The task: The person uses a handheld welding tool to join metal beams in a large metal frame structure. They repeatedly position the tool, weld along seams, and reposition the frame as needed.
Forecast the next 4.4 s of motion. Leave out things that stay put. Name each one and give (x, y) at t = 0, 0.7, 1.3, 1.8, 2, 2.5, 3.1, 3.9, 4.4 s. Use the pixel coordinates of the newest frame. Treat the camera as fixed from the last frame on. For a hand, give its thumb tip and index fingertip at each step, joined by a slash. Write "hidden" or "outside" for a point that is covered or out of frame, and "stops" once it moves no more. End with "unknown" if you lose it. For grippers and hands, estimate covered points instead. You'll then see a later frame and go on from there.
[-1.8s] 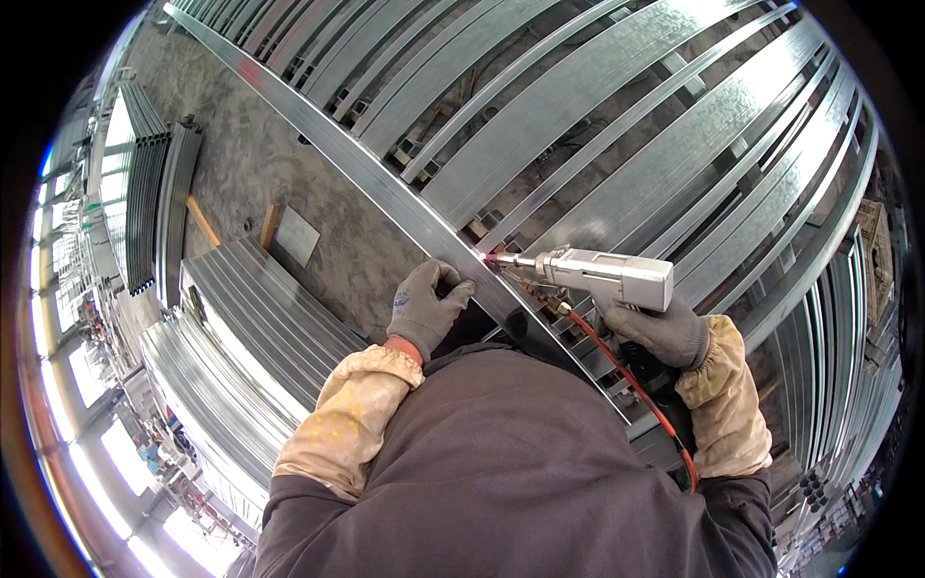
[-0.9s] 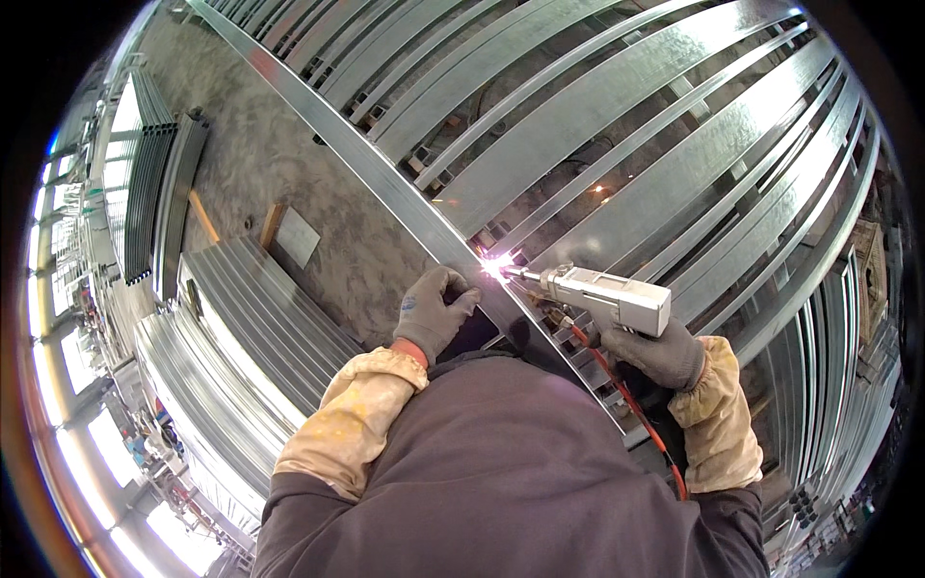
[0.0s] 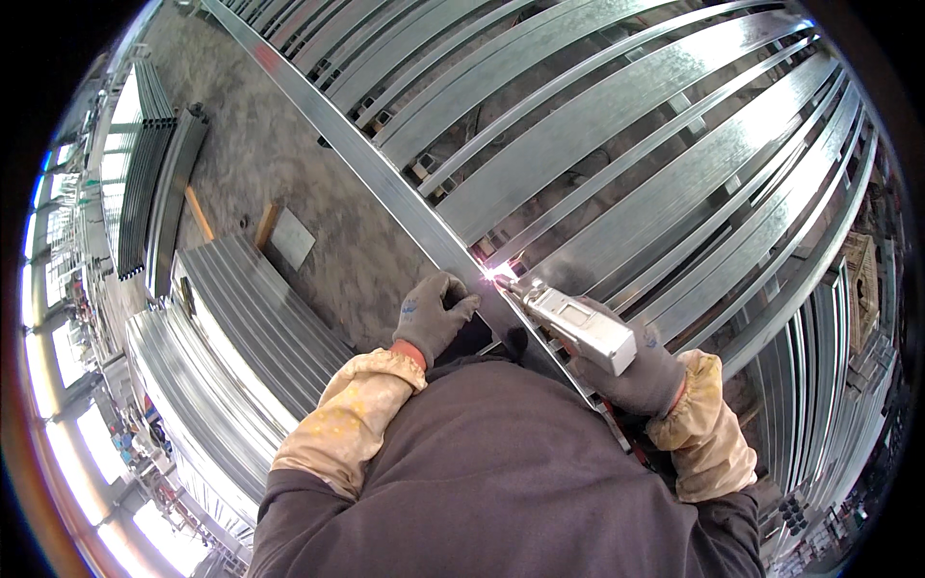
silver handheld laser welding gun: (578, 324) (584, 323) (615, 232) (577, 212) (567, 219) (576, 205) (566, 199) (561, 212) (542, 206)
left hand: (472, 299)/(458, 296) (473, 301)/(460, 297) (472, 303)/(459, 297) (446, 165)/(436, 146) (480, 161)/(469, 139) (477, 157)/(466, 135) (483, 149)/(458, 137) (482, 153)/(463, 140) (467, 159)/(448, 149)
right hand: (580, 368)/(576, 301) (581, 369)/(575, 312) (625, 276)/(617, 245) (576, 257)/(570, 229) (562, 265)/(554, 228) (569, 245)/(562, 222) (560, 239)/(553, 213) (559, 258)/(549, 223) (542, 241)/(530, 209)

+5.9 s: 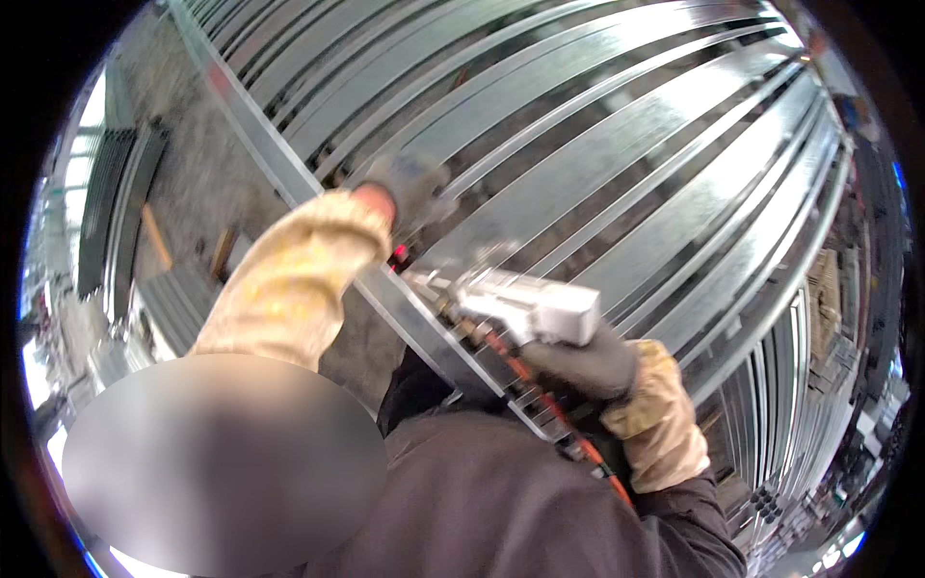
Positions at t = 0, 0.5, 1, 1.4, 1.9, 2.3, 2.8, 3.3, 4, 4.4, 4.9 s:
silver handheld laser welding gun: (523, 305) (548, 280) (540, 266) (528, 252) (516, 249) (512, 251) (509, 254) (509, 254) (514, 260) (520, 265) (515, 249)
right hand: (524, 354)/(506, 306) (546, 329)/(537, 288) (540, 316)/(527, 286) (529, 296)/(517, 271) (521, 285)/(507, 276) (516, 289)/(505, 274) (507, 294)/(496, 271) (510, 298)/(497, 277) (517, 299)/(502, 278) (523, 304)/(512, 284) (520, 292)/(512, 276)

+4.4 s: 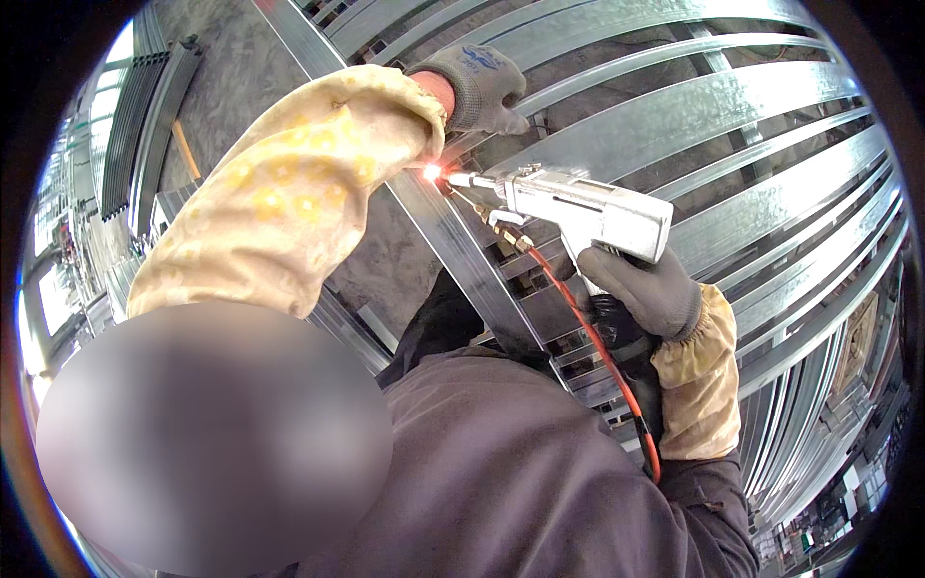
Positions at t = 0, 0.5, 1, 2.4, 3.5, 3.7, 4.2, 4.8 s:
silver handheld laser welding gun: (587, 210) (582, 189) (576, 187) (581, 202) (581, 223) (567, 250) (543, 251) (584, 255)
left hand: (520, 125)/(488, 105) (518, 125)/(498, 103) (519, 124)/(498, 105) (515, 126)/(494, 106) (510, 128)/(498, 106) (502, 166)/(483, 141) (497, 164)/(475, 143) (521, 159)/(496, 134)
right hand: (582, 259)/(572, 229) (581, 242)/(573, 220) (575, 238)/(563, 218) (577, 252)/(564, 234) (576, 270)/(563, 220) (552, 314)/(534, 256) (538, 298)/(523, 252) (576, 314)/(570, 249)

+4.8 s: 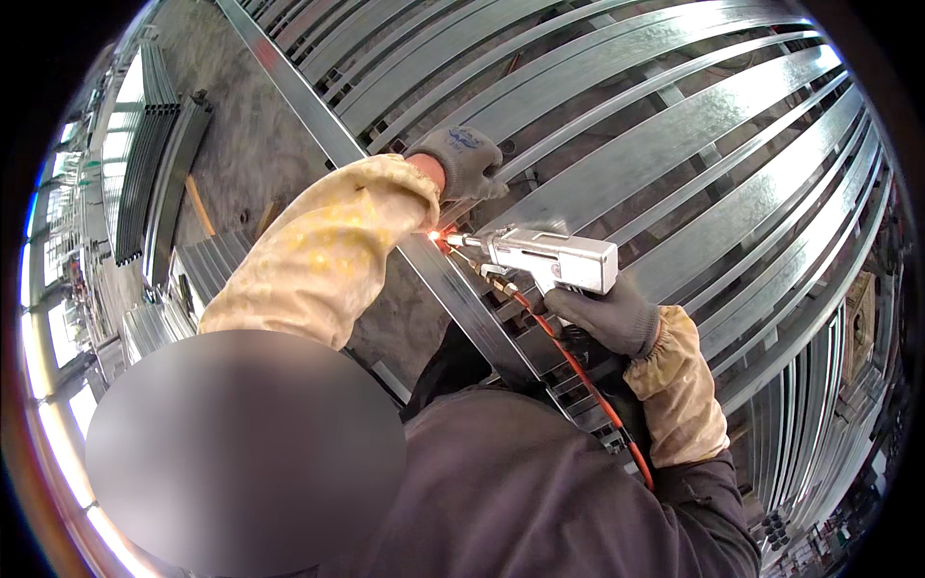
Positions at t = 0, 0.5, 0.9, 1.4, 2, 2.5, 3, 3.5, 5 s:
silver handheld laser welding gun: (552, 259) (554, 256) (540, 266) (576, 255) (552, 239) (550, 236) (550, 237) (553, 241) (553, 249)
right hand: (550, 305)/(542, 257) (551, 297)/(544, 258) (536, 308)/(525, 274) (571, 298)/(559, 267) (553, 279)/(544, 258) (552, 277)/(543, 261) (550, 278)/(540, 261) (552, 278)/(543, 257) (555, 291)/(544, 258)

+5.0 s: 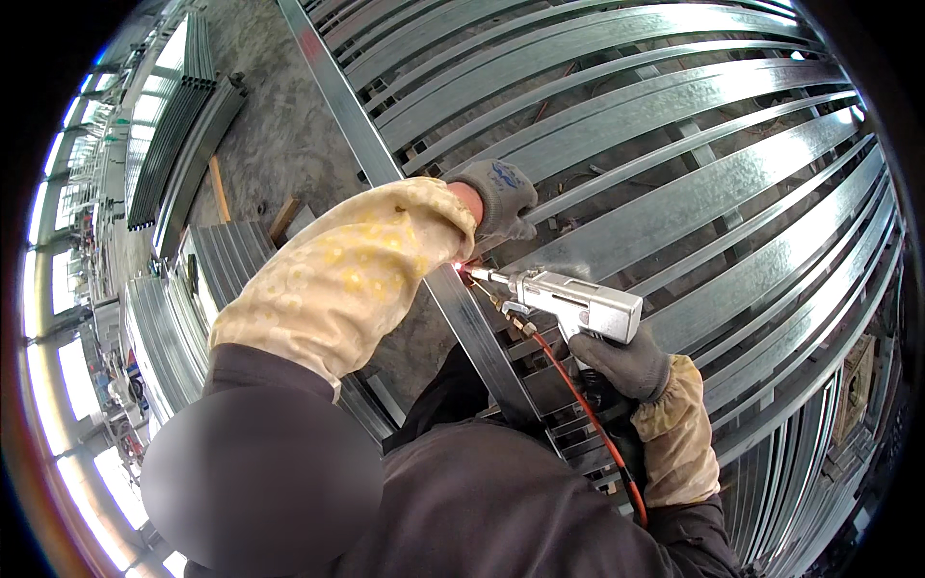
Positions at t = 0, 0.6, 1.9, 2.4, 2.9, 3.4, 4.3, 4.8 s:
left hand: (529, 236)/(511, 215) (532, 235)/(520, 213) (562, 368)/(573, 355) (564, 374)/(573, 369) (564, 379)/(572, 373) (565, 382)/(571, 374) (567, 389)/(575, 378) (567, 392)/(571, 381)
right hand: (574, 344)/(566, 311) (570, 343)/(557, 310) (576, 323)/(566, 303) (573, 325)/(564, 304) (574, 326)/(563, 307) (575, 328)/(564, 311) (576, 334)/(566, 329) (575, 343)/(562, 318)

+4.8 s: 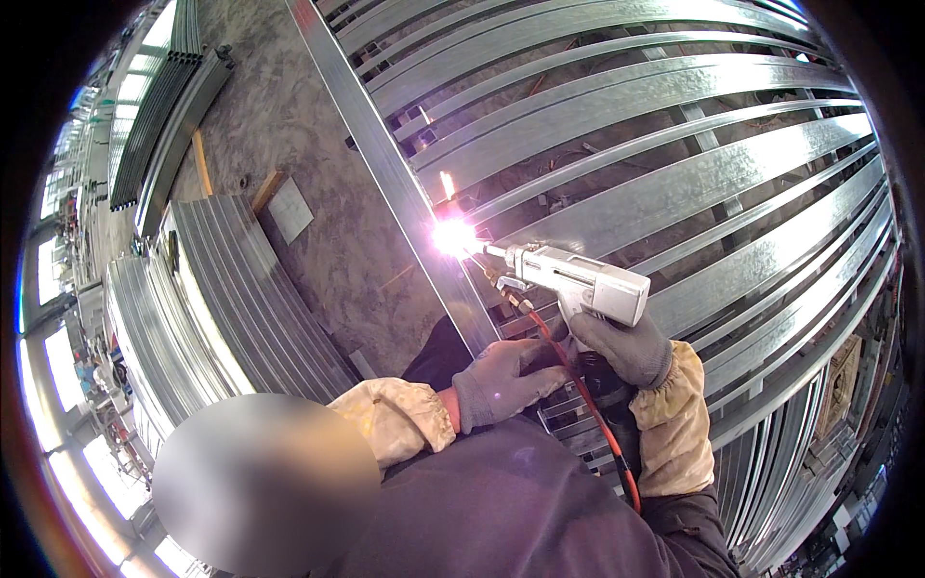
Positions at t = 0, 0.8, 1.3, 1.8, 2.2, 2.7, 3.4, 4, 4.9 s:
silver handheld laser welding gun: (581, 282) (571, 290) (565, 299) (574, 290) (569, 291) (568, 295) (572, 298) (570, 301) (552, 307)
right hand: (574, 324)/(560, 296) (559, 334)/(552, 302) (554, 340)/(546, 298) (564, 336)/(556, 300) (557, 335)/(550, 308) (557, 336)/(547, 307) (562, 343)/(550, 317) (561, 348)/(551, 311) (542, 357)/(544, 284)

